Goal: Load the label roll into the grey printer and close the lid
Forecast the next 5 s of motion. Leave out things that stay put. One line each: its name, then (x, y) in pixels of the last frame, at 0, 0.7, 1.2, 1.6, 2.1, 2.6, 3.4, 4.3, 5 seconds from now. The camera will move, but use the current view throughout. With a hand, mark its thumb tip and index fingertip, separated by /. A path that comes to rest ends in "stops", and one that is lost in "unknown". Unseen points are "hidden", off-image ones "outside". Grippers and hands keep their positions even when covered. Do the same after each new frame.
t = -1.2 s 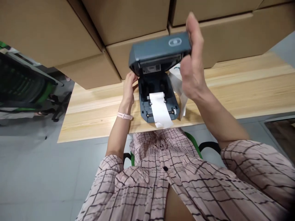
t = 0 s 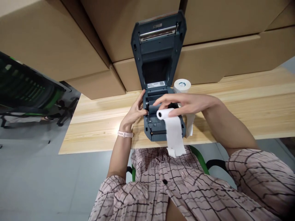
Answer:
grey printer's hinged lid: (158, 49) (158, 49) (158, 49) (158, 49) (158, 49) (158, 49) (158, 49) (158, 49) (166, 104)
large white label roll: (182, 88) (182, 88) (182, 89) (175, 96) (163, 107) (162, 108) (159, 105) stops
small white paper roll: (166, 114) (195, 98) stops
left hand: (150, 112)/(146, 89) (151, 112)/(144, 89) (150, 111)/(144, 89) (151, 112)/(145, 89) (151, 112)/(145, 88) (150, 112)/(145, 88) (151, 112)/(147, 89) (141, 95)/(138, 82) (142, 112)/(155, 103)
right hand: (167, 116)/(153, 107) (193, 102)/(189, 91) (183, 96)/(177, 82) unknown

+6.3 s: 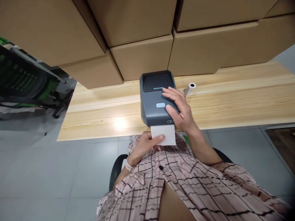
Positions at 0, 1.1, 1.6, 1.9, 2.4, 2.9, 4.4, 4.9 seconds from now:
grey printer's hinged lid: (159, 99) (159, 99) (159, 99) (160, 90) (152, 43) (155, 33) stops
large white label roll: (157, 94) (157, 94) (157, 94) (157, 94) (157, 94) (157, 94) (176, 74) (176, 74)
left hand: (165, 137)/(162, 147) (147, 124)/(138, 110) (145, 124)/(138, 109) (140, 118)/(137, 99) (148, 97)/(141, 79) (145, 100)/(141, 84) (144, 102)/(143, 85) (144, 102)/(142, 85)
right hand: (166, 107)/(160, 96) (177, 121)/(178, 102) unknown

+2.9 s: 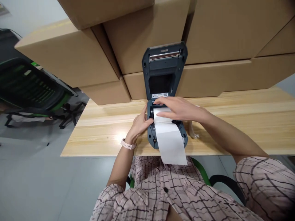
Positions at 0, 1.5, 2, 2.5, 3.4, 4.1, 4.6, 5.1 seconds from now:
large white label roll: (164, 115) (181, 98) stops
small white paper roll: (196, 110) (196, 110) (196, 113) (185, 116) (165, 121) stops
left hand: (152, 119)/(149, 104) (151, 121)/(150, 104) (150, 121)/(149, 105) (151, 121)/(150, 104) (153, 120)/(149, 104) (155, 118)/(151, 104) (158, 117)/(152, 105) (150, 108)/(151, 106)
right hand: (158, 113)/(153, 103) (181, 100)/(180, 83) (200, 115)/(192, 114) unknown

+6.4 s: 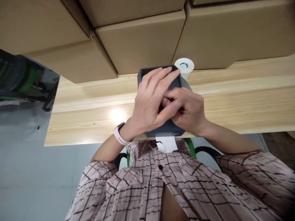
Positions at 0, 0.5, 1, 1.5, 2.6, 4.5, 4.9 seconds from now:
grey printer's hinged lid: (161, 102) (163, 106) (163, 107) (166, 98) (162, 11) stops
large white label roll: (184, 68) (184, 68) (184, 68) (184, 68) (184, 68) (214, 51) (160, 89)
small white paper roll: hidden hidden hidden hidden (159, 98) (199, 86) (199, 86)
left hand: (179, 100)/(183, 71) (165, 143)/(167, 156) (163, 141)/(158, 153) (141, 133)/(142, 112) (150, 98)/(138, 76) (145, 100)/(141, 79) (145, 101)/(134, 75)
right hand: (164, 98)/(160, 102) (181, 121)/(172, 110) (170, 134)/(160, 117) (193, 134)/(197, 97) (150, 102)/(142, 97) (213, 43)/(186, 53) (152, 104)/(148, 90)

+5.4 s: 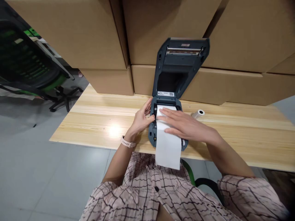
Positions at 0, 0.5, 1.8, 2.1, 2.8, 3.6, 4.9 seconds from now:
grey printer's hinged lid: (178, 67) (178, 67) (180, 107) (171, 120) (171, 120) (170, 121) (176, 67)
left hand: (155, 116)/(153, 97) (155, 116)/(155, 99) (172, 173)/(179, 166) unknown
right hand: (163, 131)/(155, 118) (163, 152)/(160, 129) (218, 116)/(187, 100) (184, 135)/(178, 121) (185, 136)/(179, 123) (170, 140)/(167, 129) (194, 62)/(205, 36)

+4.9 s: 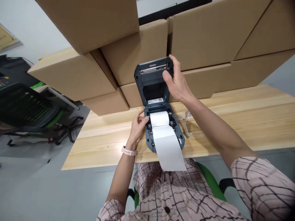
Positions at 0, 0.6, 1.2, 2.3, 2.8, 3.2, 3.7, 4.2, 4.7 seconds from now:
large white label roll: (159, 119) (160, 119) hidden (176, 103) stops
small white paper roll: (189, 114) (189, 114) (189, 114) (189, 114) (177, 112) (163, 120) (133, 137) (146, 128) (151, 125)
left hand: (150, 116)/(144, 110) (150, 125)/(144, 110) (149, 125)/(144, 110) (150, 125)/(144, 110) (150, 125)/(146, 110) (153, 125)/(147, 110) (152, 125)/(147, 110) (153, 125)/(147, 110) (155, 123)/(148, 110)
right hand: (163, 74)/(166, 54) (156, 124)/(151, 113) unknown

